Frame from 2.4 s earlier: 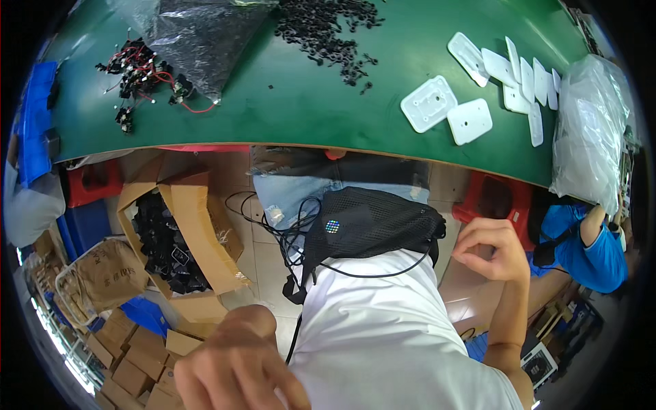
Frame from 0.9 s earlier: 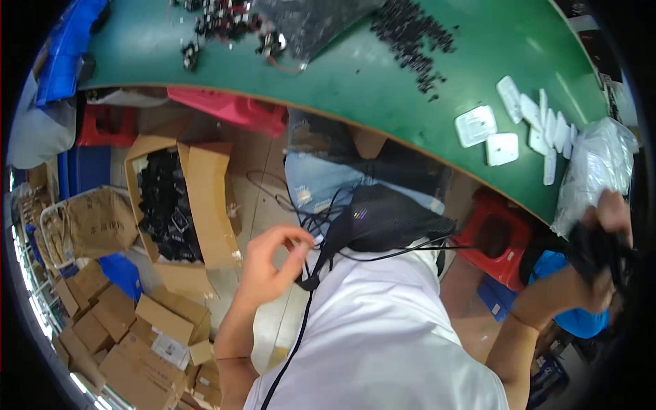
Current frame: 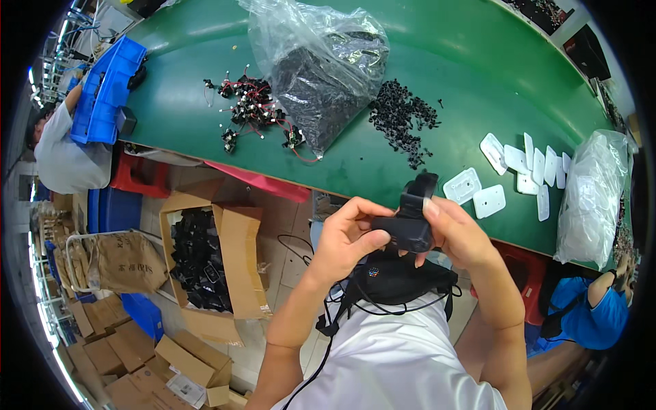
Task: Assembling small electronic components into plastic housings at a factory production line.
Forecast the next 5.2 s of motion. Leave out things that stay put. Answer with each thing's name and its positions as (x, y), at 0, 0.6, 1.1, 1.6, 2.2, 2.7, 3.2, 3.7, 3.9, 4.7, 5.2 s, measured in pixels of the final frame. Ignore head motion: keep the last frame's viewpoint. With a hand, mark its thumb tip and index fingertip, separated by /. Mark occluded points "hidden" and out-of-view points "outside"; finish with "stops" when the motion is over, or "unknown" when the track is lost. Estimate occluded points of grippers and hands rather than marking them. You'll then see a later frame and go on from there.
left hand: (386, 238)/(385, 213) (348, 240)/(369, 228) (391, 248)/(394, 223) (377, 235)/(386, 225) (351, 237)/(356, 215) (381, 245)/(383, 216) (351, 242)/(340, 175) (350, 191)/(339, 127) (375, 194)/(308, 87) (444, 57)/(445, 35) (548, 150)/(543, 132)
right hand: (424, 195)/(401, 215) (394, 228)/(389, 184) (401, 229)/(405, 183) (405, 229)/(405, 206) (421, 206)/(422, 178) (391, 229)/(398, 177) (375, 228)/(384, 170) (353, 257)/(356, 220) (358, 276)/(355, 235) (342, 300)/(343, 273) (391, 291)/(355, 242)

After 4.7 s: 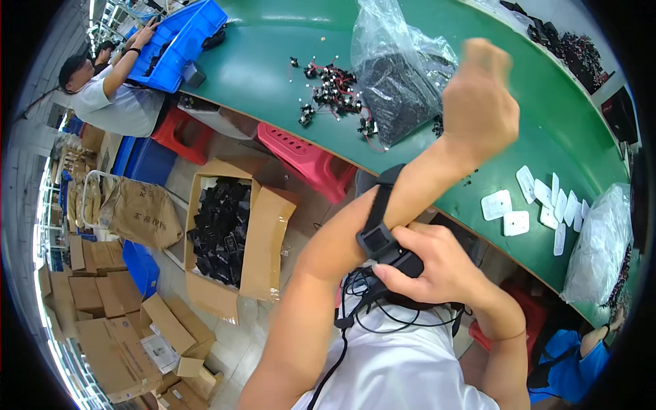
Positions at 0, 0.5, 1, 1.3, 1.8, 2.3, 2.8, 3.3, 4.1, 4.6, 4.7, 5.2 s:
left hand: (503, 89)/(506, 73) (567, 160)/(565, 150) (565, 202)/(571, 184) (448, 112)/(451, 89) (410, 304)/(433, 274) (347, 279)/(344, 262) (341, 302)/(344, 308) (331, 227)/(342, 231) (353, 251)/(356, 256) (345, 245)/(351, 246) (326, 239)/(332, 238) (395, 327)/(390, 325)
right hand: (385, 272)/(390, 249) (427, 275)/(401, 229) (407, 230)/(393, 221) (486, 266)/(473, 263) (477, 310)/(472, 305) (470, 315)/(470, 303) (420, 334)/(420, 324) (452, 334)/(442, 324) (437, 278)/(431, 274) (426, 281)/(419, 274) (424, 278)/(417, 270) (343, 213)/(329, 223)

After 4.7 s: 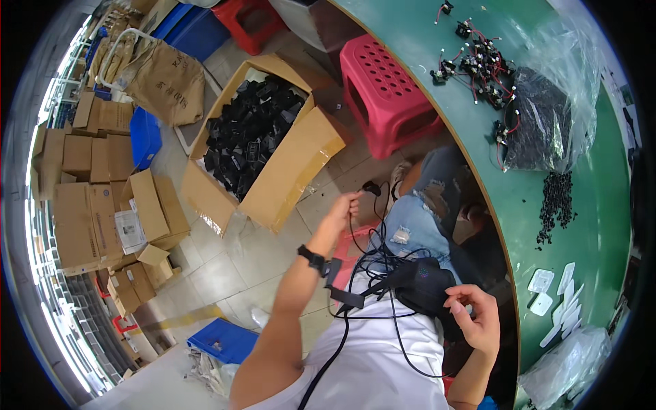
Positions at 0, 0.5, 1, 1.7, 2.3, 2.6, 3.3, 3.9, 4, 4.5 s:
left hand: (360, 194)/(366, 195) (401, 337)/(395, 329) (435, 246)/(442, 234) (454, 278)/(457, 263) (476, 278)/(466, 272) (469, 258)/(462, 270) (466, 261)/(465, 249) (469, 267)/(469, 261) (465, 262)/(465, 256) (460, 261)/(462, 254)
right hand: (452, 305)/(450, 293) (432, 204)/(403, 200) (456, 336)/(442, 331) (478, 326)/(481, 314) (465, 301)/(474, 278) (469, 301)/(479, 281) (450, 300)/(457, 291) (465, 285)/(468, 268) (461, 285)/(470, 266) (481, 296)/(485, 287)

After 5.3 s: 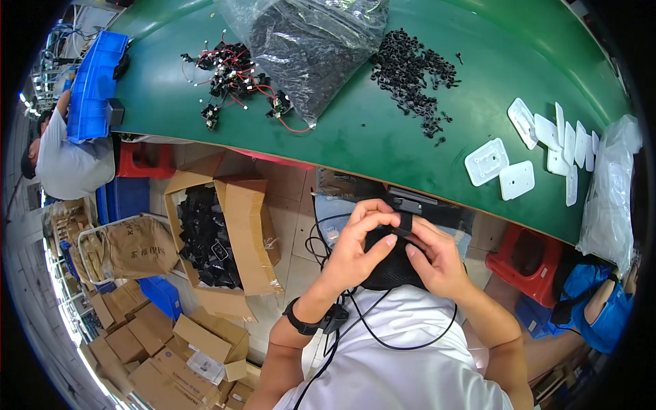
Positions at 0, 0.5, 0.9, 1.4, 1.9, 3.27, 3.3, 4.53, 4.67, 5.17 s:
left hand: (391, 241)/(395, 224) (375, 281)/(381, 236) (369, 308)/(385, 263) (354, 329)/(396, 261) (330, 317)/(410, 301) (403, 315)/(423, 313) (397, 301)/(413, 292) (454, 289)/(440, 227) (443, 264)/(436, 232) (476, 169)/(463, 136)
right hand: (412, 250)/(397, 222) (408, 255)/(389, 236) (414, 269)/(383, 268) (390, 299)/(353, 297) (350, 349)/(325, 341) (295, 218)/(293, 206) (284, 222)/(280, 210) (325, 58)/(307, 48) (428, 164)/(414, 143) (509, 104)/(504, 92)

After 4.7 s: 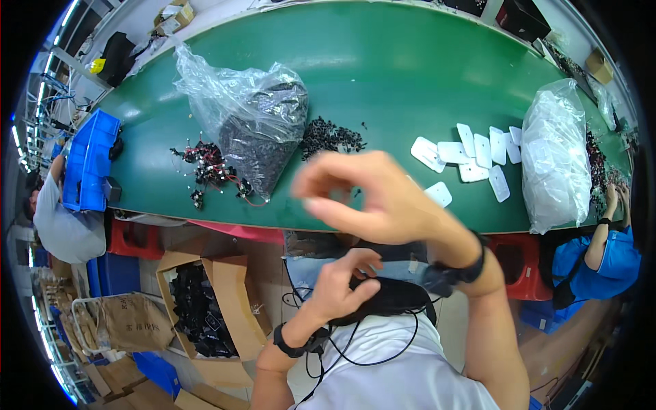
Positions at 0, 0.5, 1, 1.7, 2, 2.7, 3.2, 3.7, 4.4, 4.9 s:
white rectangular plastic housing: (401, 194) (401, 191) (367, 167) (358, 103) (371, 116) (371, 120) (374, 123) (373, 124) (378, 126) (377, 128)
small black plastic button: (364, 125) (364, 125) (355, 120) (386, 96) (376, 112) (375, 121) (377, 122) (378, 126) stops
left hand: (385, 281)/(374, 259) (403, 205)/(383, 183) (378, 173)/(369, 146) (349, 97)/(366, 79) (365, 113)/(382, 104) (366, 130)/(385, 124) (371, 135)/(385, 124) (374, 134)/(372, 119) (375, 138)/(373, 128) (369, 142)/(376, 116)
right hand: (319, 202)/(310, 193) (408, 145)/(403, 137) (361, 122)/(355, 114) (393, 102)/(394, 97) (389, 126)/(388, 116) (386, 132)/(387, 121) (385, 128)/(390, 116) (381, 130)/(380, 117) (382, 137)/(386, 123) (381, 135)/(384, 113)

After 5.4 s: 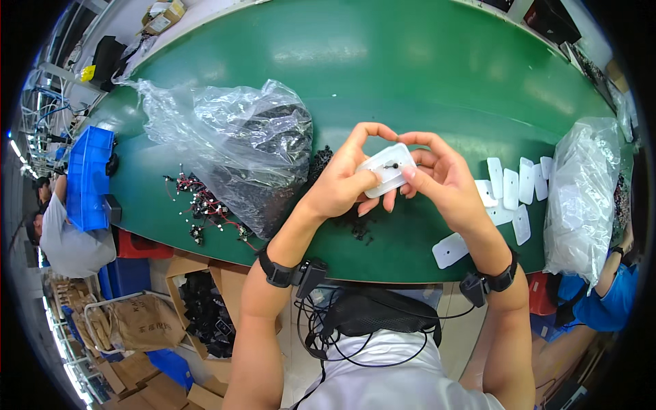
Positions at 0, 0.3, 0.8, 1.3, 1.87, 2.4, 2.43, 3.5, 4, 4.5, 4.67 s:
white rectangular plastic housing: (387, 169) (401, 96) outside stops
white rectangular plastic housing: (448, 195) (448, 195) (448, 195) (448, 192) (394, 152) (376, 134) (379, 134) (382, 135) (391, 151) stops
small black plastic button: (394, 166) (409, 94) hidden hidden hidden hidden hidden hidden hidden hidden hidden
left hand: (379, 177)/(391, 135) (356, 136)/(349, 105) (368, 143)/(371, 135) (367, 144)/(371, 139) (389, 144)/(383, 124) (367, 121)/(358, 113) (369, 121)/(361, 114) (377, 146)/(374, 118) (385, 164)/(395, 128) stops
right hand: (407, 169)/(399, 142) (421, 97)/(415, 80) (449, 154)/(448, 130) (439, 194)/(444, 163) (390, 170)/(391, 118) (388, 189)/(395, 176) (390, 188)/(397, 176) (417, 142)/(416, 137) (409, 154)/(411, 143) stops

